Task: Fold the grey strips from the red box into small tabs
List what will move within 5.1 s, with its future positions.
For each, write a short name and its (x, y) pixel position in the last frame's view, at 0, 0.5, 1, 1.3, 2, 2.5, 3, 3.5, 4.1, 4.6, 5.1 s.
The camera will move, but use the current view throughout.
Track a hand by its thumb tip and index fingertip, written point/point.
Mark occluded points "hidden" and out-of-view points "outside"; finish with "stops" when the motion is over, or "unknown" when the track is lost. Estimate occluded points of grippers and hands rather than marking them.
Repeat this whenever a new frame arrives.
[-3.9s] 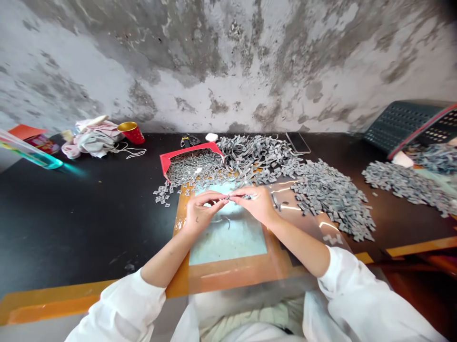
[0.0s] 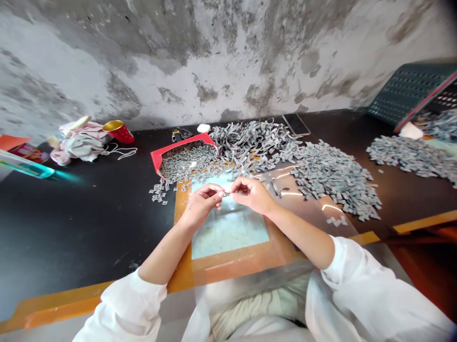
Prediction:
left hand: (224, 194)/(222, 192) (224, 191)/(227, 190) (225, 191)/(229, 193) (224, 192)/(225, 184) (221, 190)/(214, 178) (219, 193)/(221, 196) (219, 193)/(220, 195) (219, 192)/(218, 186) (219, 192)/(217, 186) (222, 197)/(219, 188) (225, 197)/(226, 191)
right hand: (231, 197)/(232, 194) (234, 197)/(231, 196) (232, 197)/(230, 198) (228, 197)/(226, 194) (228, 196)/(224, 192) (225, 200)/(223, 195) (225, 198)/(223, 193) (225, 199)/(223, 194) (225, 200)/(222, 189) (225, 198)/(227, 185) (230, 195)/(234, 184)

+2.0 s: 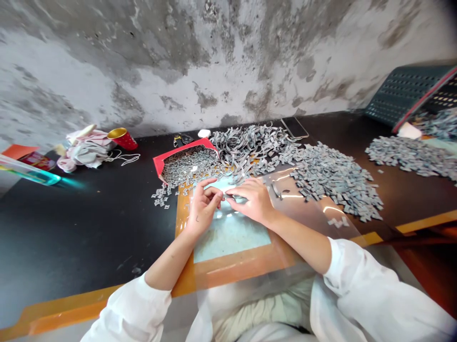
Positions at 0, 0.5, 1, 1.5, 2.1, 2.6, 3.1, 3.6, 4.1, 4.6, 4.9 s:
left hand: (222, 193)/(215, 181) (220, 196)/(222, 199) (220, 195)/(221, 198) (220, 195)/(219, 189) (220, 195)/(218, 190) (223, 200)/(220, 191) (226, 199)/(227, 194) (227, 199)/(222, 187) (226, 201)/(222, 192) (219, 197)/(224, 198) (225, 199)/(225, 198)
right hand: (229, 199)/(225, 195) (226, 202)/(224, 198) (226, 201)/(224, 196) (226, 201)/(224, 196) (226, 203)/(223, 191) (226, 201)/(227, 188) (230, 198)/(234, 187) (230, 198)/(229, 195) stops

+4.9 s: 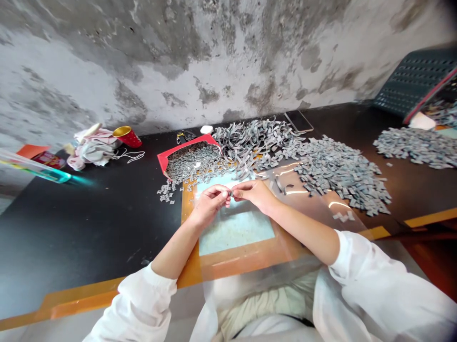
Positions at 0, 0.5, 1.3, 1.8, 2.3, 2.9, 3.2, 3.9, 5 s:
right hand: (231, 194)/(230, 191) (232, 193)/(229, 190) (234, 191)/(230, 191) (234, 188)/(234, 186) (234, 193)/(234, 182) (238, 188)/(243, 189) (239, 185)/(242, 179) (234, 189)/(243, 186) (234, 190)/(232, 189)

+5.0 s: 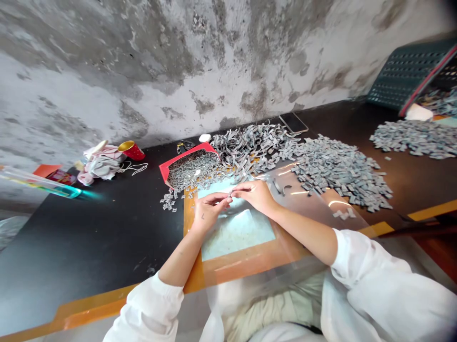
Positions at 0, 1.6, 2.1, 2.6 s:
short grey strip: (231, 196) (322, 179) (329, 174) (294, 173)
right hand: (232, 194)/(230, 193) (323, 179)/(322, 181) (330, 172)/(329, 174) (294, 178)/(291, 170)

